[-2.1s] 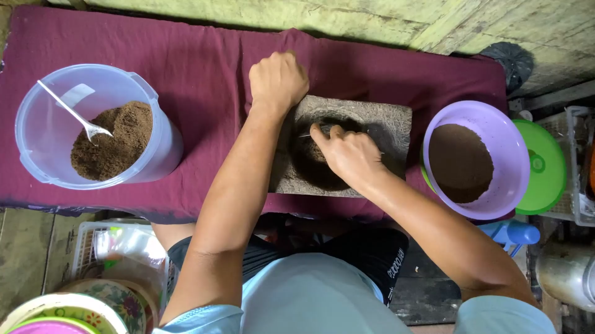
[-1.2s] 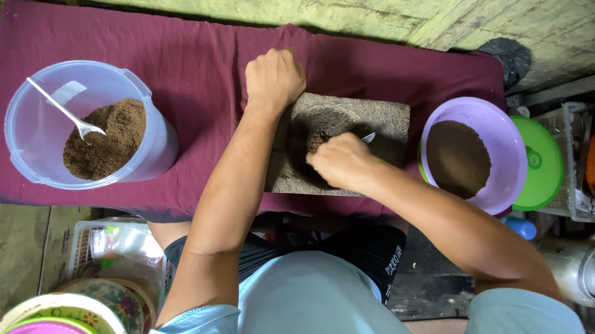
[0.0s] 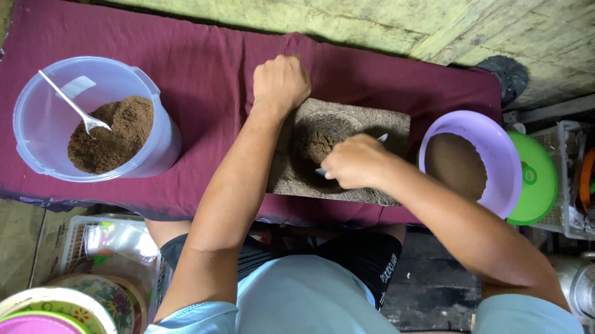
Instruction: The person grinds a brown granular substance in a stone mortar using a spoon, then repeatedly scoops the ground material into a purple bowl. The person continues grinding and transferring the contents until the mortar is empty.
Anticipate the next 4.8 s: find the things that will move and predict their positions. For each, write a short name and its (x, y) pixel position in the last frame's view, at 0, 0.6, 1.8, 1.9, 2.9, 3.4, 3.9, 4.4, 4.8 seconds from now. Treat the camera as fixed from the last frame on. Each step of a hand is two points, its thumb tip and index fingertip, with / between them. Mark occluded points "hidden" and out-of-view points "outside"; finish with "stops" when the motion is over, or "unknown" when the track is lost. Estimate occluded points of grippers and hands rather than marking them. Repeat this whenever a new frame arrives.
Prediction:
metal spoon: (351, 155) (359, 151) (350, 129) (339, 140) (342, 149) (356, 150) (345, 148) (347, 145) (361, 150)
right hand: (331, 175)/(340, 179) (344, 176)/(353, 176) (341, 133)/(340, 126) (325, 143)/(319, 136) (330, 157)/(306, 149) (347, 163)/(323, 164) (334, 155)/(310, 143) (338, 149)/(312, 138) (350, 148)/(337, 136)

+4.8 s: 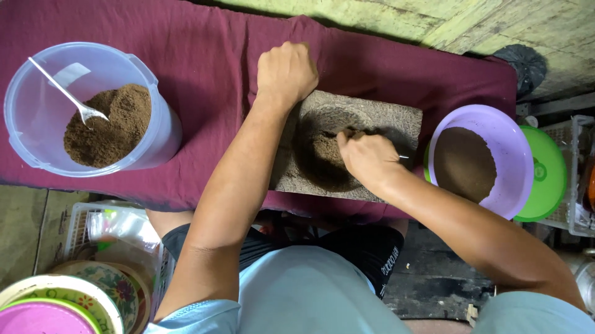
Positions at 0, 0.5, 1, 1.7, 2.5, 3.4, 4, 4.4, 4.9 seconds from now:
metal spoon: (370, 148) (363, 139) (369, 140) (349, 153) (365, 139) (366, 152) (372, 149) (356, 156) (370, 146)
right hand: (359, 145)/(345, 131) (356, 138)/(347, 137) (364, 138)/(339, 120) (334, 166)/(318, 164) (354, 166)/(360, 168) (352, 169)/(342, 171) (361, 163)/(362, 173) (345, 168)/(341, 177) (352, 165)/(353, 170)

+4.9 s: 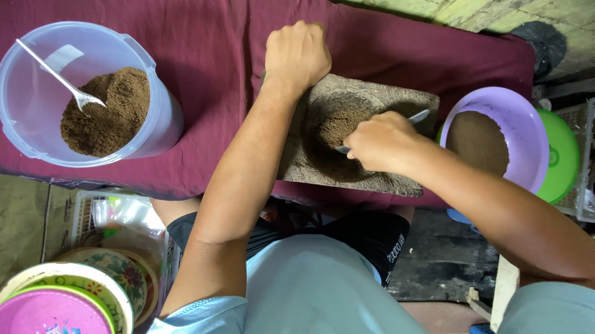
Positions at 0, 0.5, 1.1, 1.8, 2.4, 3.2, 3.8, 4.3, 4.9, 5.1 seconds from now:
metal spoon: (381, 133) (364, 114) (377, 123) (372, 146) (384, 131) (380, 127) (380, 135) (389, 141) (388, 134) (367, 134)
right hand: (362, 153)/(363, 157) (343, 114)/(333, 106) (361, 119)/(358, 109) (347, 161)/(357, 162) (371, 145)/(364, 150) (366, 139)/(352, 138) (357, 143)/(354, 146) (379, 152)/(364, 155) (371, 142)/(365, 152) (351, 145)/(348, 152)

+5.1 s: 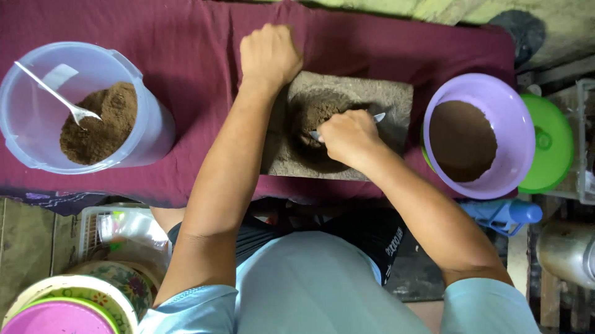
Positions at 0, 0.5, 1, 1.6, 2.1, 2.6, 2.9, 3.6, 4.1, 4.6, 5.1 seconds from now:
metal spoon: (347, 126) (356, 127) (352, 128) (354, 122) (351, 119) (361, 119) (369, 125) (357, 100) (347, 139) (349, 122) (350, 123)
right hand: (332, 138)/(330, 146) (344, 140)/(341, 148) (344, 142)/(342, 156) (329, 131)/(334, 134) (340, 128)/(333, 133) (347, 131)/(338, 131) (360, 141)/(347, 141) (343, 110)/(327, 89) (363, 149)/(346, 148) (352, 127)/(355, 137) (348, 134)/(344, 138)

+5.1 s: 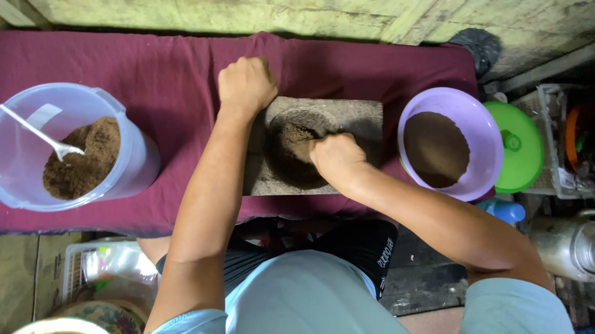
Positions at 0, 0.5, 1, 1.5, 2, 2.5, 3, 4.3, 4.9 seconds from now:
metal spoon: (330, 141) (326, 141) (318, 137) (327, 127) (332, 136) (330, 129) (306, 129) (336, 146) (325, 146)
right hand: (329, 151)/(326, 155) (325, 146)/(325, 155) (329, 148)/(319, 145) (328, 134)/(324, 127) (336, 146)/(316, 136) (335, 140)/(330, 131) (301, 139)/(296, 133) (334, 151)/(334, 150) (337, 151)/(328, 155)

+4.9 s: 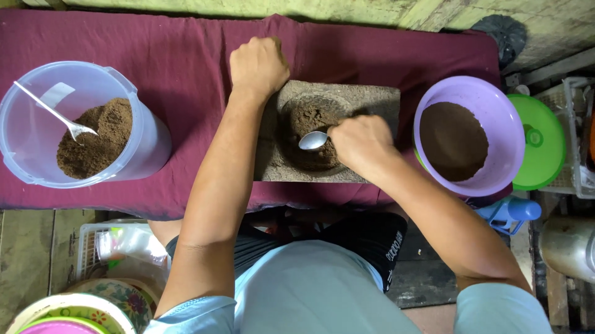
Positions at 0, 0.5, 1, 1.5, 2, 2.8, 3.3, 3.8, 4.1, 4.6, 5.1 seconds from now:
metal spoon: (338, 134) (338, 132) (336, 110) (332, 108) (344, 120) (353, 120) stops
purple plastic bowl: (470, 136) (470, 136) (470, 136) (470, 136) (470, 136) (470, 136) (470, 136) (470, 136) (470, 136) (462, 135) (443, 141)
left hand: (271, 59)/(272, 60) (270, 59)/(272, 63) (271, 56)/(271, 60) (270, 55)/(269, 63) (259, 40)/(277, 41) (259, 149)/(243, 102) (249, 143)/(239, 94) (239, 141)/(226, 97) (244, 147)/(230, 107) (431, 161)/(432, 126) (422, 157)/(404, 135)
right hand: (351, 139)/(340, 143) (343, 139)/(336, 131) (337, 112)/(336, 108) (346, 122)/(317, 103) (348, 129)/(338, 127) (419, 117)/(430, 86) (404, 129)/(401, 101) (396, 126)/(396, 101) (409, 139)/(400, 118) (540, 165)/(559, 155) (516, 159)/(538, 144)

